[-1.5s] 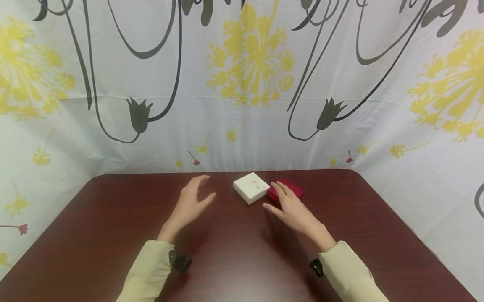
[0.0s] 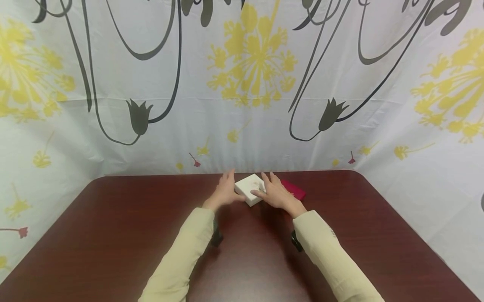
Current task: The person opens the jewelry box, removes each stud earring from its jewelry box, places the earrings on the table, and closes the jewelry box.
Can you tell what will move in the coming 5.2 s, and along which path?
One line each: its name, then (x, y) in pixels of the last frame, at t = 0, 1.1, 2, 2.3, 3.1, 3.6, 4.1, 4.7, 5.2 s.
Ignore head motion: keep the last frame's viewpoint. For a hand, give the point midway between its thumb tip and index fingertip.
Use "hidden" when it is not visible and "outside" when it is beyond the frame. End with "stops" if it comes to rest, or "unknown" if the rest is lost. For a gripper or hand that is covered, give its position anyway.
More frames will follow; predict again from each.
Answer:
white jewelry box base with black lining: (251, 198) (251, 199) (247, 208) (247, 211) (247, 223) (247, 229) (247, 236) (247, 241) (248, 244)
white box lid with flower print: (251, 186) (251, 187) (248, 195) (247, 199) (246, 211) (247, 218) (247, 225) (247, 231) (248, 234)
left hand: (244, 183) (249, 193) (244, 201) (243, 204) (242, 216) (242, 221) (241, 227) (241, 233) (241, 237)
right hand: (262, 183) (258, 196) (254, 203) (255, 207) (258, 219) (261, 225) (262, 232) (262, 237) (260, 237)

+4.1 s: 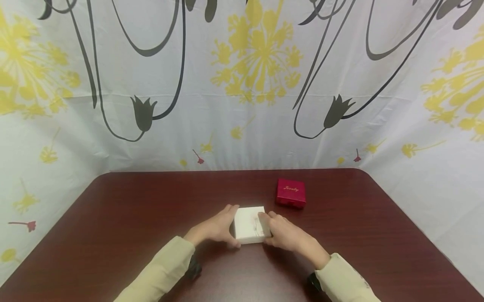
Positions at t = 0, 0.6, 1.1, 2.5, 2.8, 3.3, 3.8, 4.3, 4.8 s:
white jewelry box base with black lining: (250, 233) (250, 239) (251, 242) (251, 247) stops
white box lid with flower print: (250, 222) (250, 229) (251, 232) (251, 237) stops
left hand: (244, 224) (244, 230) (244, 234) (243, 239) stops
right hand: (265, 229) (265, 234) (264, 234) (259, 242) (254, 244) (252, 241) (252, 241) (252, 240) (247, 238)

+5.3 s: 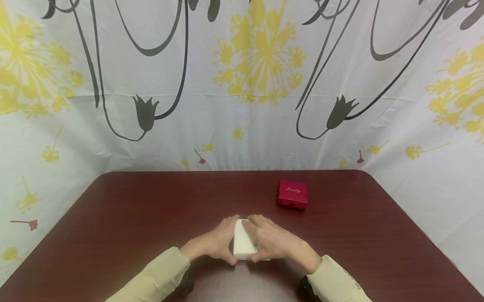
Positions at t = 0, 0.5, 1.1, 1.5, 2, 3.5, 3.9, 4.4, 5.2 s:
white box lid with flower print: (250, 238) (250, 238) (250, 238) (250, 238) (250, 238) (252, 235) (252, 234) (256, 227) (292, 225)
right hand: (249, 240) (246, 241) (246, 240) (246, 239) (244, 239) (255, 238) (256, 236) (261, 230) (296, 226)

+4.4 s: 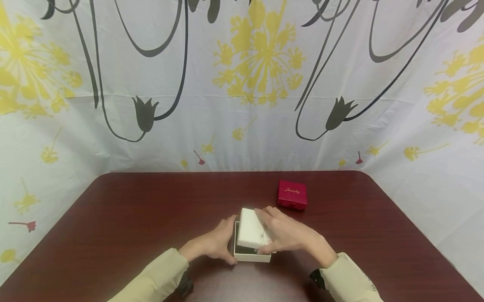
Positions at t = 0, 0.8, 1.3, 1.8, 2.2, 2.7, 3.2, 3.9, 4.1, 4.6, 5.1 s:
white jewelry box base with black lining: (252, 251) (252, 242) stops
white box lid with flower print: (256, 228) (292, 225) (300, 231) stops
right hand: (261, 231) (296, 227) (304, 233) (307, 237) (305, 235) (305, 232) (301, 221) (274, 220) (267, 223) (261, 235) (261, 239)

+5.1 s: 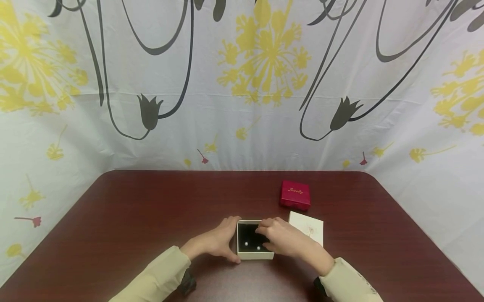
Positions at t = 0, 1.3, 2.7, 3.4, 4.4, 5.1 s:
pearl stud earring: (259, 247) (259, 247) hidden hidden (259, 242) (279, 231)
right hand: (264, 239) (263, 244) (264, 249) (265, 249) (265, 243) (284, 233)

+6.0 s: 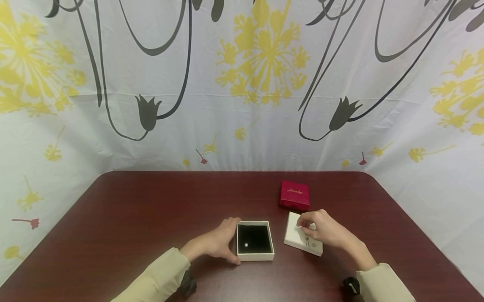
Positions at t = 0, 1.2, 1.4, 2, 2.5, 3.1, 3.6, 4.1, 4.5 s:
pearl stud earring: (299, 227) (325, 221) (324, 221) hidden hidden hidden (327, 224) hidden hidden
right hand: (304, 230) (331, 222) (331, 223) (332, 225) (332, 224) (331, 225) (333, 226) (332, 221) (323, 219)

